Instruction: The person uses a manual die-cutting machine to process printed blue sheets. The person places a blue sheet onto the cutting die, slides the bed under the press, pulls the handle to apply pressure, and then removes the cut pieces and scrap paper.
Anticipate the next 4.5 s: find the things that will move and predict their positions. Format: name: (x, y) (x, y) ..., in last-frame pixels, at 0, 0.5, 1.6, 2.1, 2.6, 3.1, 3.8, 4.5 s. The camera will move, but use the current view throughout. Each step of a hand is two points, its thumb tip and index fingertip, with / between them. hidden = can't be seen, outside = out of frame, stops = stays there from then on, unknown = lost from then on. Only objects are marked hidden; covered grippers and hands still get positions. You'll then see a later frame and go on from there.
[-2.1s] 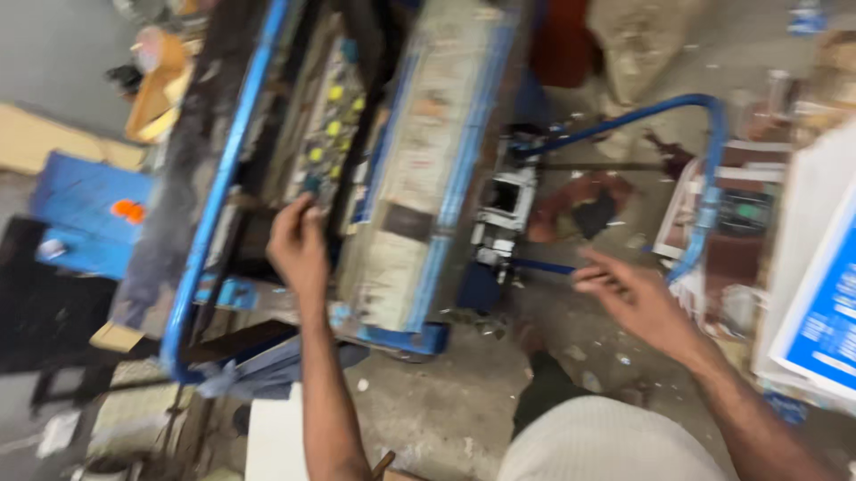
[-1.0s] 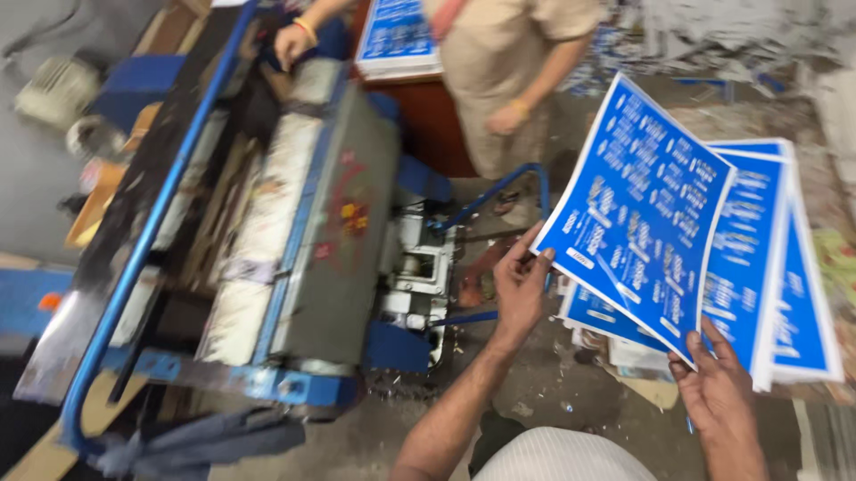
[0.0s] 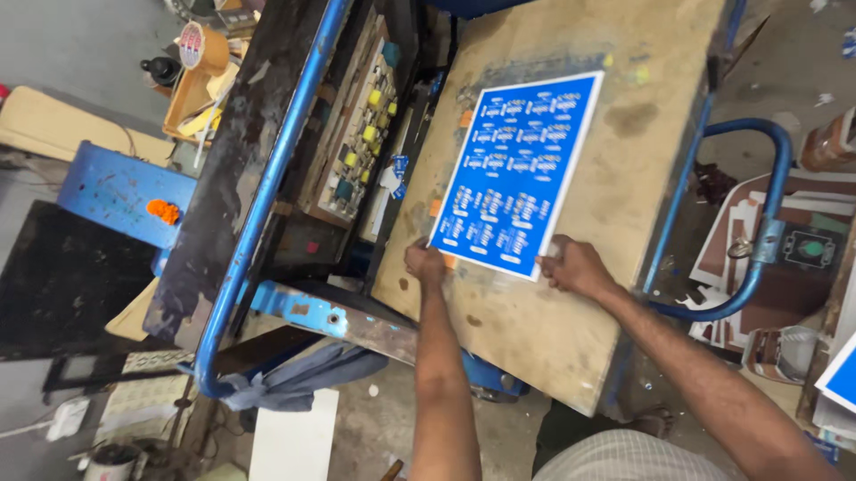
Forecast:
blue printed sheet: (515, 174) hidden hidden outside outside outside outside hidden
blue printed sheet: (843, 374) outside outside (563, 214) (541, 184) stops
blue printed sheet: hidden hidden outside outside outside outside outside (572, 163)
left hand: (431, 245)/(428, 237) (403, 241)/(403, 229) (823, 328)/(828, 275) (471, 251)/(469, 235) (402, 235)/(404, 225) (601, 281)/(604, 265) (844, 356)/(840, 315) (488, 249)/(485, 231)
right hand: (538, 258)/(547, 238) (855, 379)/outside outside (586, 260)/(603, 235) (558, 270)/(562, 242) outside outside (608, 254)/(624, 226)

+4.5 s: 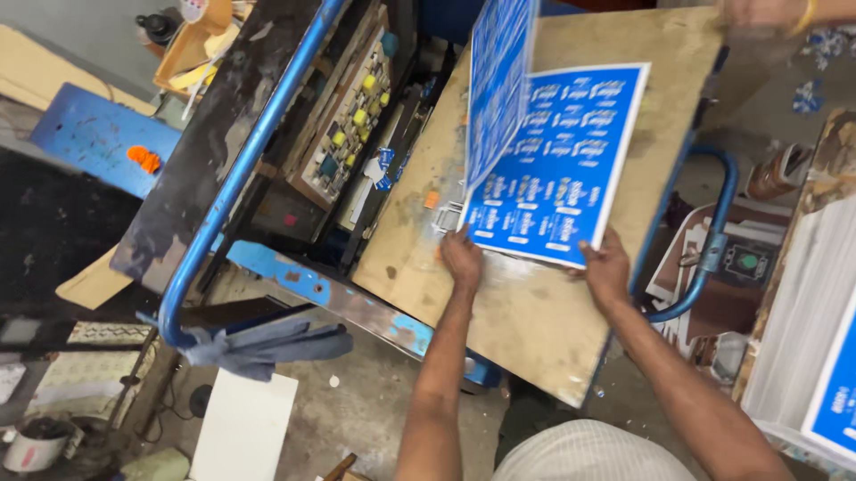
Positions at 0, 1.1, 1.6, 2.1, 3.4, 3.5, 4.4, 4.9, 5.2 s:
blue printed sheet: (555, 163) hidden hidden (466, 192) (466, 192) (466, 192) (466, 192) hidden hidden
blue printed sheet: (837, 394) outside outside (837, 186) hidden hidden hidden (519, 98) (519, 98)
blue printed sheet: hidden hidden outside outside outside outside outside (590, 176) (541, 187)
left hand: (471, 242)/(470, 224) (579, 272)/(581, 260) (782, 369)/(778, 336) (692, 295)/(686, 250) (407, 241)/(408, 230) (508, 258)/(509, 249) (845, 342)/(849, 295) (494, 248)/(493, 231) (450, 246)/(446, 234)
right hand: (583, 243)/(600, 219) outside outside outside (799, 358)/(848, 349) outside outside (617, 269)/(632, 248) (556, 272)/(568, 254)

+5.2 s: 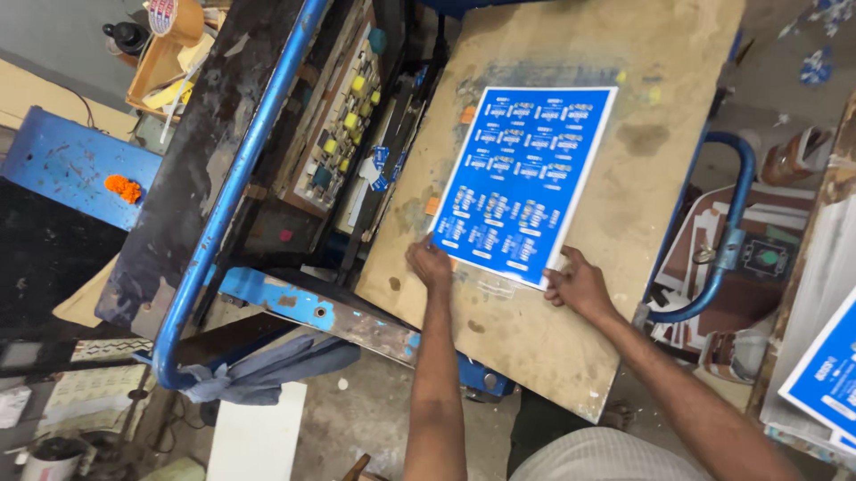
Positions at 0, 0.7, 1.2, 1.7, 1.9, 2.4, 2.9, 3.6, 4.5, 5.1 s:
blue printed sheet: (524, 180) hidden hidden hidden (470, 212) (470, 212) (470, 212) (470, 212) hidden hidden
blue printed sheet: (827, 381) outside outside outside (827, 191) (526, 203) hidden hidden (473, 215) hidden
blue printed sheet: hidden hidden outside outside outside outside outside outside (705, 196) (507, 207)
left hand: (432, 245)/(427, 234) (474, 255)/(476, 243) (750, 363)/(752, 324) (814, 347)/(818, 294) (631, 287)/(624, 245) (437, 270)/(432, 255) (432, 239)/(430, 216) (770, 367)/(764, 326) (557, 280)/(549, 253) (416, 279)/(410, 272)
right hand: (544, 271)/(555, 251) outside outside outside (810, 364)/(822, 334) (559, 289)/(569, 268) (684, 353)/(697, 323) outside (727, 326)/(749, 301) (539, 292)/(548, 274)

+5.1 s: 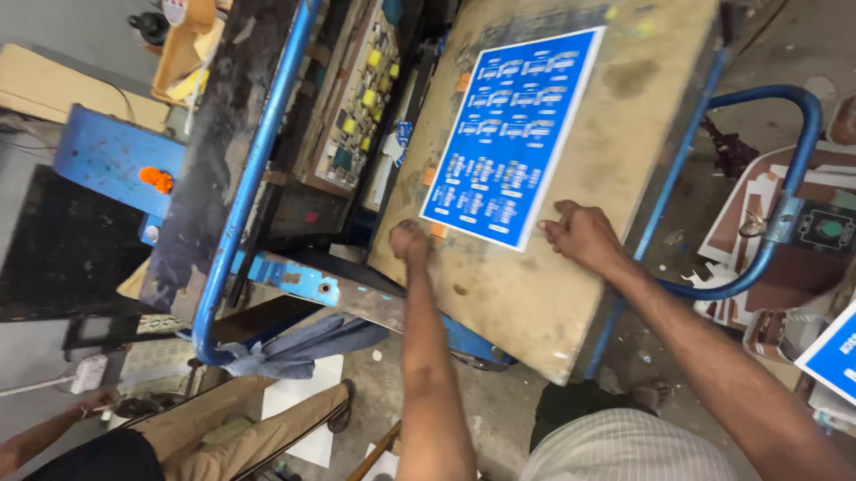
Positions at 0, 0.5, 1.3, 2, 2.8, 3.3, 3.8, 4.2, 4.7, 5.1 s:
blue printed sheet: (832, 361) outside outside (576, 140) hidden hidden hidden outside stops
blue printed sheet: hidden outside outside outside outside outside outside (808, 116) (567, 141) (466, 68)
left hand: (418, 224)/(412, 217) (498, 207)/(498, 192) outside (482, 209)/(478, 193) (423, 221)/(422, 204) (775, 317)/(765, 284) outside (620, 222)/(614, 190) (473, 212)/(469, 204) (352, 165)/(348, 155)
right hand: (543, 228)/(554, 211) outside outside (608, 209)/(630, 186) unknown

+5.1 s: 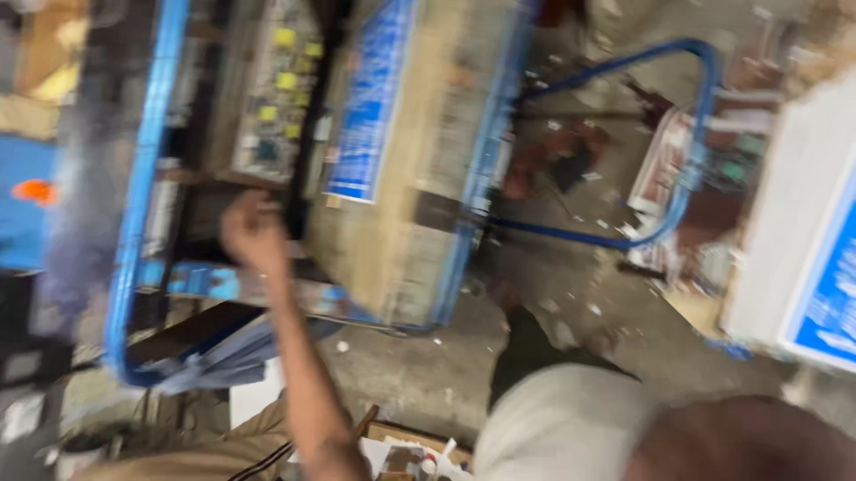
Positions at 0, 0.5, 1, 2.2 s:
blue printed sheet: (829, 287) outside outside (472, 164)
left hand: (267, 207)/(261, 198) (645, 280)/(639, 259) (790, 324)/(780, 281) (399, 237)/(397, 234)
right hand: (679, 387)/(623, 386) outside outside (497, 242)/(504, 225)

